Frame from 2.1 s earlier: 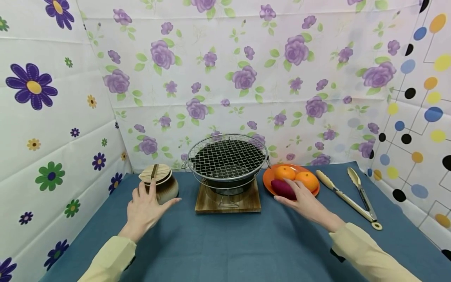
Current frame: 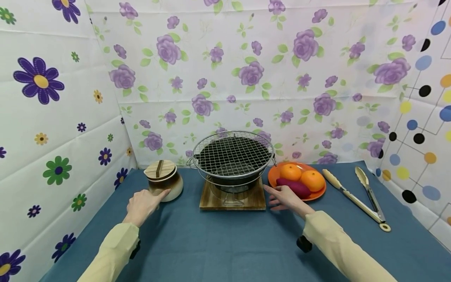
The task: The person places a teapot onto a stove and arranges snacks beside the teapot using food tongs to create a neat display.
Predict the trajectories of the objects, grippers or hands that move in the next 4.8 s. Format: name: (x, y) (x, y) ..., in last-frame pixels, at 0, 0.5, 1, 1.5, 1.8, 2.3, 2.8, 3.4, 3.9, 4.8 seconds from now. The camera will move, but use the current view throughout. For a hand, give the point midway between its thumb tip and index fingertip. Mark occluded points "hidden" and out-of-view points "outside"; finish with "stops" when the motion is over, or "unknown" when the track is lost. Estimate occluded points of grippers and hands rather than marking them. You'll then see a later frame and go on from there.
left hand: (162, 198) (163, 196) (163, 195) (164, 196) (161, 195) (160, 193) (158, 193) (158, 195) (155, 194) (154, 190)
right hand: (264, 187) (263, 188) (259, 190) (258, 192) (257, 192) (257, 196) stops

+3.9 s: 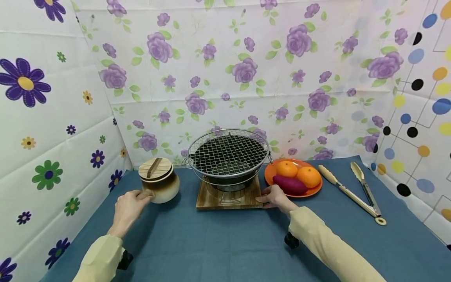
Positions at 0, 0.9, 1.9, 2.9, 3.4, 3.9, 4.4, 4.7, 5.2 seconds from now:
ceramic teapot with wooden lid: (160, 181) (159, 176) (158, 158) (156, 144) (158, 138) (165, 131) (176, 125) (183, 125) (197, 125)
left hand: (150, 196) (149, 191) (144, 175) (141, 163) (143, 157) (150, 149) (161, 143) (169, 142) (180, 141)

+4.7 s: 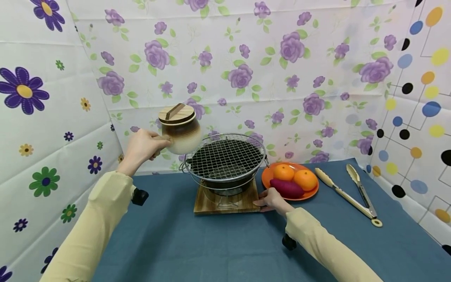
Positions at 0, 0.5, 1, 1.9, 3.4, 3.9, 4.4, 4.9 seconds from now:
ceramic teapot with wooden lid: (180, 129) (193, 129) (201, 131) (206, 133) (209, 136) stops
left hand: (166, 147) (178, 145) (185, 146) (191, 148) (194, 150) (195, 150) (191, 150) (192, 147)

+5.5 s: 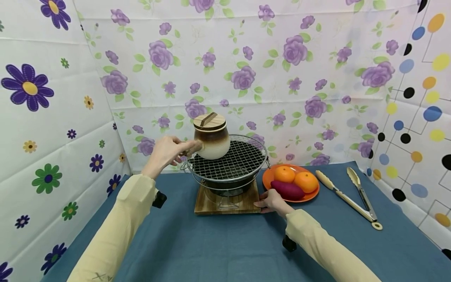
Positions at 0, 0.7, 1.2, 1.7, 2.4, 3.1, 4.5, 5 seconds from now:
left hand: (191, 146) (185, 149) (183, 155) (181, 164) (184, 176) (189, 187) (194, 197) (197, 198)
right hand: (253, 200) (253, 200) (253, 200) (257, 197) (261, 192) (271, 185) (308, 183) (328, 184)

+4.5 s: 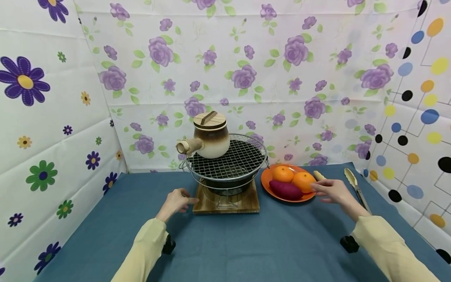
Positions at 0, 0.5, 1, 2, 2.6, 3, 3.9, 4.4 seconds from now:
cream and metal food tongs: (352, 200) (352, 200) (352, 200) (352, 200) (352, 198) (351, 197) (350, 195) (353, 189)
right hand: (306, 183) (326, 184) (343, 188) (351, 200) (348, 204) (345, 205) (344, 202) (346, 198)

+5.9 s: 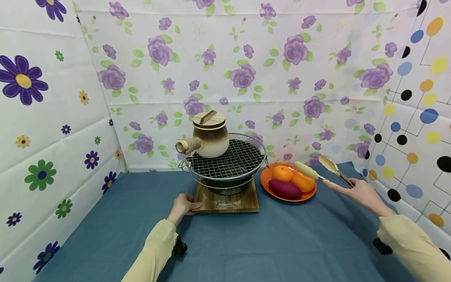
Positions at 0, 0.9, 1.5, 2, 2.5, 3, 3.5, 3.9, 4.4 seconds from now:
cream and metal food tongs: (338, 180) (336, 186) (335, 190) (334, 191) (334, 192) (333, 192) (333, 189) (335, 185) (334, 178)
orange: (304, 182) (304, 182) (304, 182) (304, 182) (304, 181) (304, 181) (305, 178) (306, 173) (305, 164)
right hand: (335, 188) (333, 194) (332, 197) (331, 198) (328, 198) (328, 195) (329, 192) (331, 187) (330, 180)

